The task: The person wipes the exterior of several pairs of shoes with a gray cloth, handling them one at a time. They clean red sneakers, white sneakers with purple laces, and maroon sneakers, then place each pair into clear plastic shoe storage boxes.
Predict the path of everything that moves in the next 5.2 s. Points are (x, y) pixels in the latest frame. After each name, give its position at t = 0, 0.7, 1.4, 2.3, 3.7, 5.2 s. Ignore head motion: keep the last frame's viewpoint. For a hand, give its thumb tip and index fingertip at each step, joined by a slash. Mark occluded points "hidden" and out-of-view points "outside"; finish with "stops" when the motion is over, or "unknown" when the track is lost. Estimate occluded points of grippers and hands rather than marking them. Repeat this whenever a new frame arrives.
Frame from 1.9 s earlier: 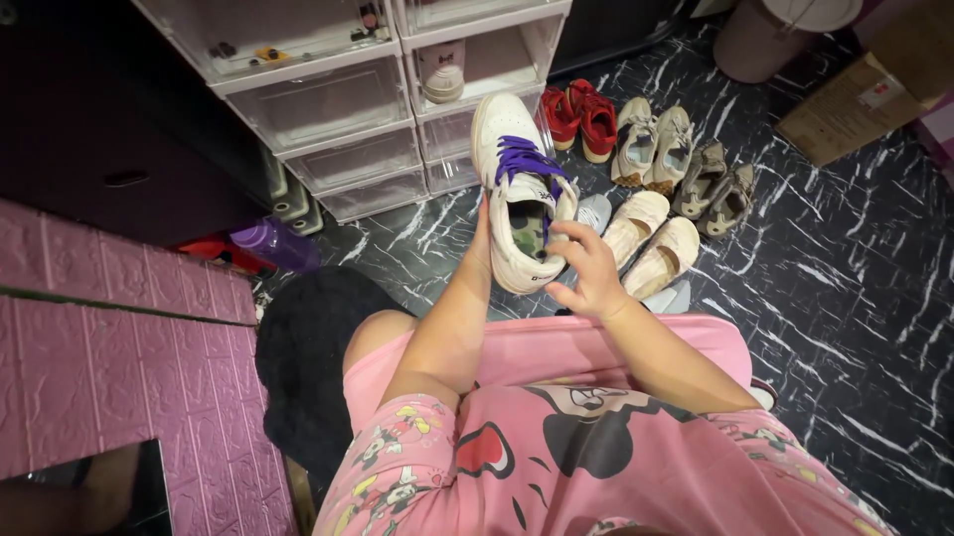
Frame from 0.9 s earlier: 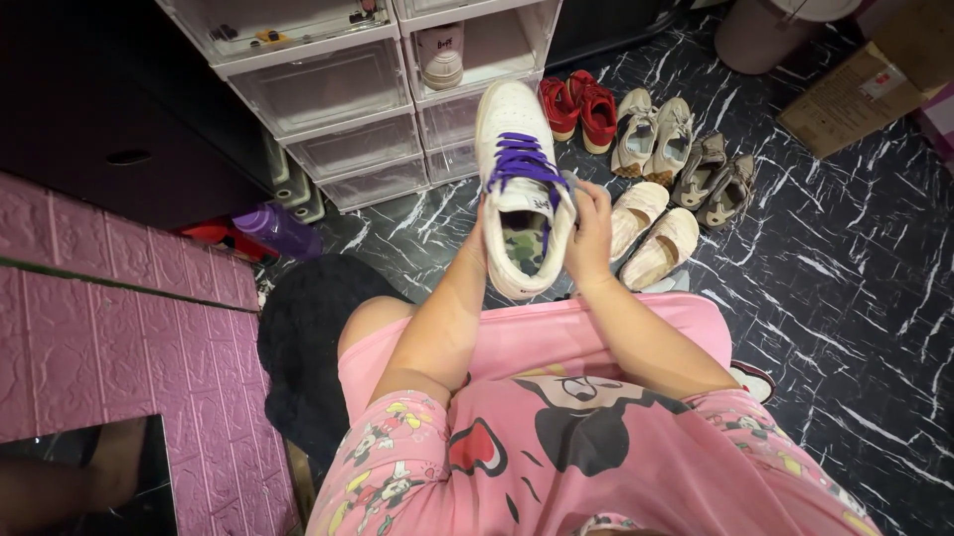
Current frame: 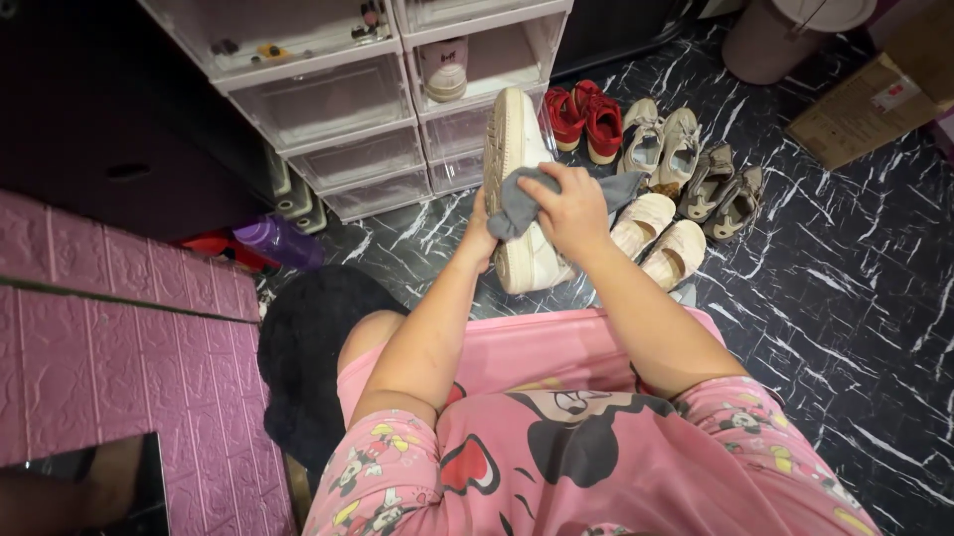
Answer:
white sneaker with purple laces: (522, 194) (545, 218) (553, 223) (543, 204) (483, 169) (497, 175)
gray cloth: (525, 201) (546, 166) (565, 141) (560, 158) (553, 242) (525, 200)
left hand: (515, 202)/(496, 177) (529, 221)/(519, 191) (537, 229)/(530, 194) (511, 204)/(534, 211) (474, 181)/(470, 174) (504, 191)/(483, 189)
right hand: (547, 206)/(525, 178) (573, 171)/(544, 155) (580, 148)/(584, 111) (589, 178)/(570, 141) (570, 229)/(565, 212) (539, 230)/(542, 190)

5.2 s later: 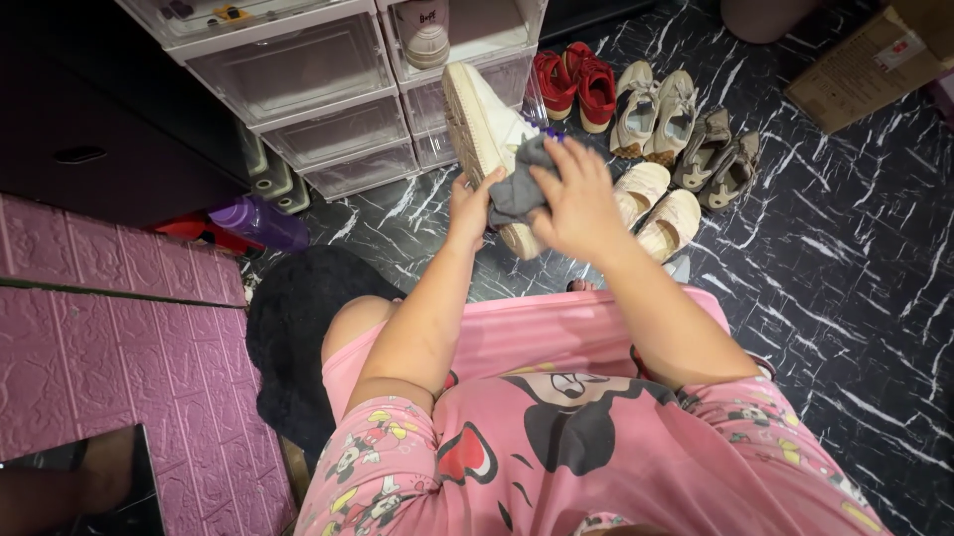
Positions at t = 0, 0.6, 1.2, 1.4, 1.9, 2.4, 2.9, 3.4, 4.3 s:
white sneaker with purple laces: (492, 153) (480, 150) (489, 153) (486, 149) (487, 156) (466, 139) (468, 144) (472, 154) (497, 154)
gray cloth: (522, 182) (521, 180) (536, 174) (536, 176) (534, 161) (540, 228) (550, 198) (551, 197) (535, 241)
left hand: (499, 171)/(477, 169) (499, 173)/(462, 167) (506, 174)/(466, 169) (505, 174)/(463, 164) (503, 176)/(467, 168) (461, 155)/(436, 157) (455, 155)/(462, 157) (452, 162)/(480, 153) (448, 163)/(499, 158)
right hand: (536, 213)/(539, 171) (529, 210)/(531, 168) (551, 189)/(538, 160) (547, 193)/(527, 165) (523, 196)/(529, 155) (556, 245)/(532, 220) (551, 224)/(539, 188) (543, 230)/(542, 193) (531, 262)/(537, 230)

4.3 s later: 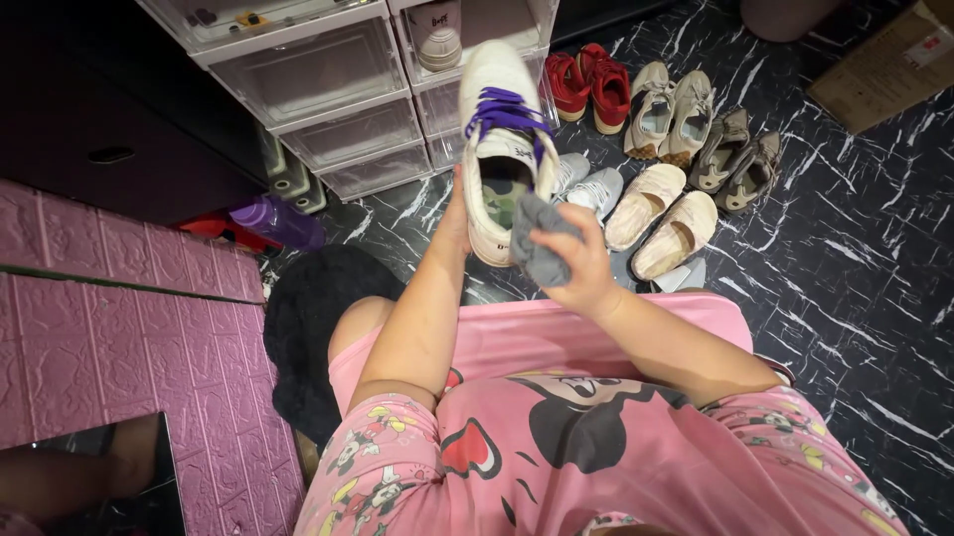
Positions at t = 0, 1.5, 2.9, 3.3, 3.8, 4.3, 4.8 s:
white sneaker with purple laces: (504, 152) (533, 156) (536, 207) (556, 194) (535, 158) (538, 172) (543, 190)
gray cloth: (540, 238) (596, 140) (555, 161) (638, 139) (575, 167) (563, 161) (576, 161)
left hand: (454, 161)/(506, 156) (497, 201)/(504, 179) (512, 209)/(537, 191) (507, 211)/(536, 188) (483, 192)/(493, 157) (496, 198)/(506, 165) (502, 209)/(518, 179)
right hand: (535, 260)/(541, 228) (585, 172)/(583, 143) (571, 172)/(563, 164) (646, 151)/(644, 124) (580, 190)/(571, 158) (581, 190)/(569, 155) (587, 196)/(583, 159)

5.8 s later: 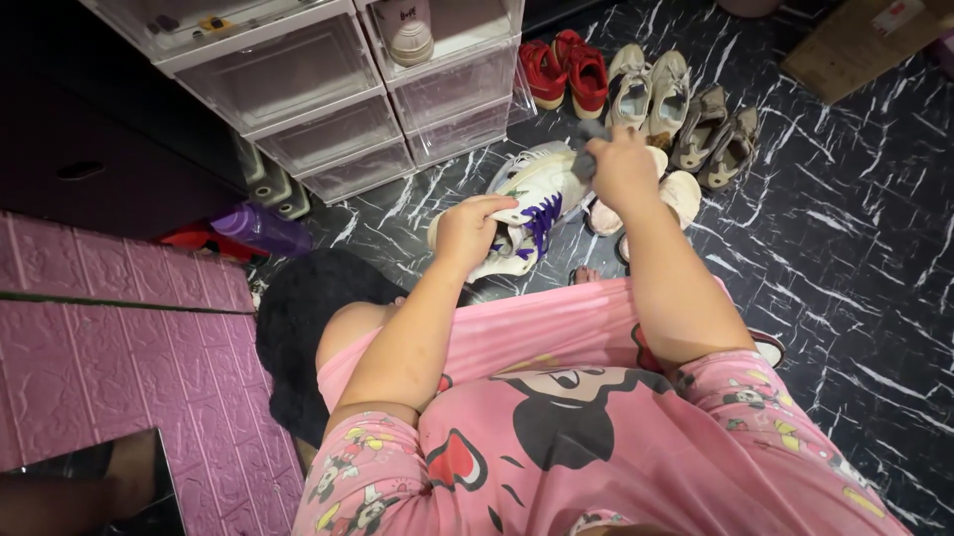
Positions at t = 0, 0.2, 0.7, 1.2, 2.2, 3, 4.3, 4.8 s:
white sneaker with purple laces: (522, 205) (516, 214) (518, 211) (523, 186) (498, 147) (510, 151) (537, 201) (529, 205)
gray cloth: (587, 149) (517, 175) (545, 143) (586, 129) (566, 174) (549, 175) (626, 125) (601, 131)
left hand: (490, 219)/(514, 204) (495, 215)/(519, 203) (494, 219)/(517, 208) (471, 208)/(484, 180) (457, 194)/(453, 162) (467, 193)/(466, 157) (488, 212)/(504, 187) (491, 221)/(514, 204)
right hand: (589, 169)/(577, 148) (550, 197)/(525, 185) (560, 179)/(543, 169) (586, 164)/(574, 139) (570, 204)/(565, 165) (558, 213)/(546, 180) (606, 153)/(606, 126) (601, 164)/(592, 138)

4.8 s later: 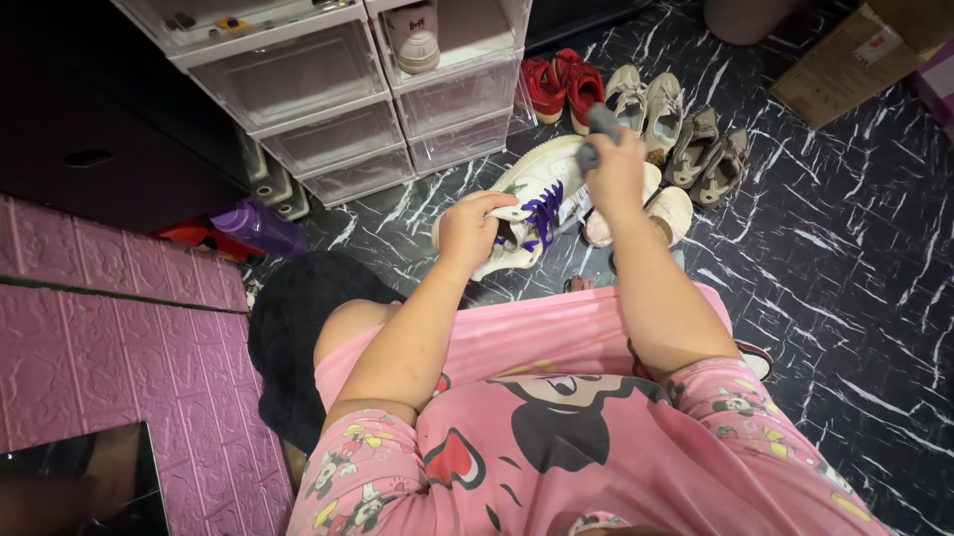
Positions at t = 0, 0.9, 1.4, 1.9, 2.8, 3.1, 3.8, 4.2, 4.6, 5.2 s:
white sneaker with purple laces: (528, 203) (516, 220) (526, 222) (527, 205) (486, 156) (462, 139) (450, 125) (450, 83) (442, 31) (433, 13)
gray cloth: (598, 134) (547, 168) (574, 156) (605, 137) (532, 189) (494, 245) (464, 216) (467, 163) (456, 90) (448, 30)
left hand: (490, 218)/(513, 202) (505, 225)/(524, 221) (510, 234)/(528, 232) (486, 216)/(508, 206) (454, 189)/(442, 163) (437, 176)/(423, 151) (448, 160)/(432, 138) (444, 132)/(435, 103) (444, 139)/(439, 111) (425, 58)/(407, 23)
right hand: (598, 166)/(589, 140) (556, 192)/(555, 172) (580, 190)/(569, 165) (605, 159)/(602, 138) (528, 223)/(526, 194) (504, 269)/(493, 247) (471, 237)/(465, 193) (470, 180)/(470, 145) (463, 109)/(457, 73) (457, 46)/(442, 3)

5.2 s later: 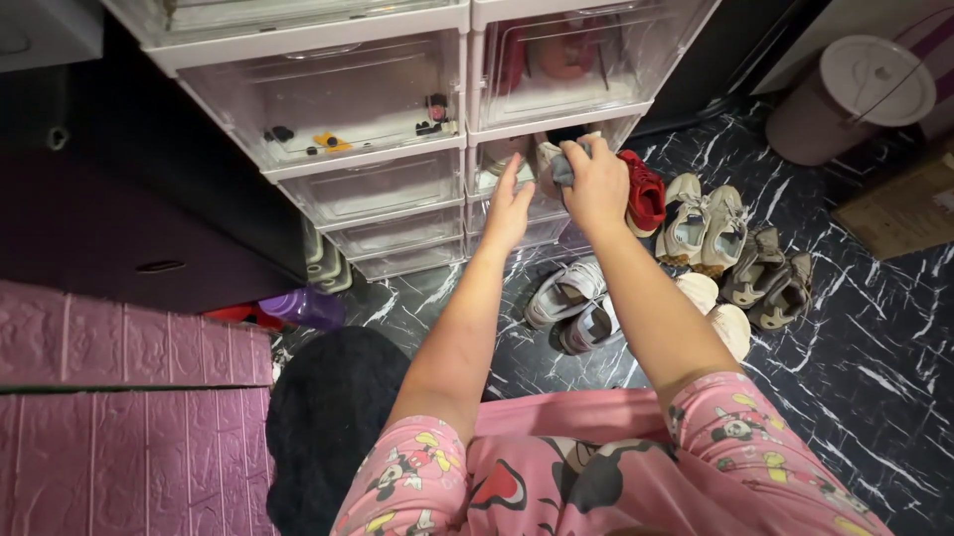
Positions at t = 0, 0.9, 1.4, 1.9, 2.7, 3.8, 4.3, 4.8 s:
gray cloth: (563, 170) (564, 198) (560, 183) (562, 203) (540, 218) (578, 185) (584, 216) (585, 203)
clear plastic shoe box door: (540, 213) (540, 213) (540, 213) (535, 212) (519, 218) (530, 219) stops
left hand: (531, 185)/(516, 154) (548, 195)/(535, 164) (552, 202)/(537, 174) (498, 226)/(480, 212) (488, 229)/(479, 224) (471, 224)/(476, 228) stops
right hand: (568, 182)/(563, 150) (552, 203)/(591, 159) (568, 162)/(590, 149) (578, 197)/(603, 178) (539, 244)/(533, 222) (575, 203)/(569, 182) (579, 237)/(569, 215) (586, 223)/(581, 200)

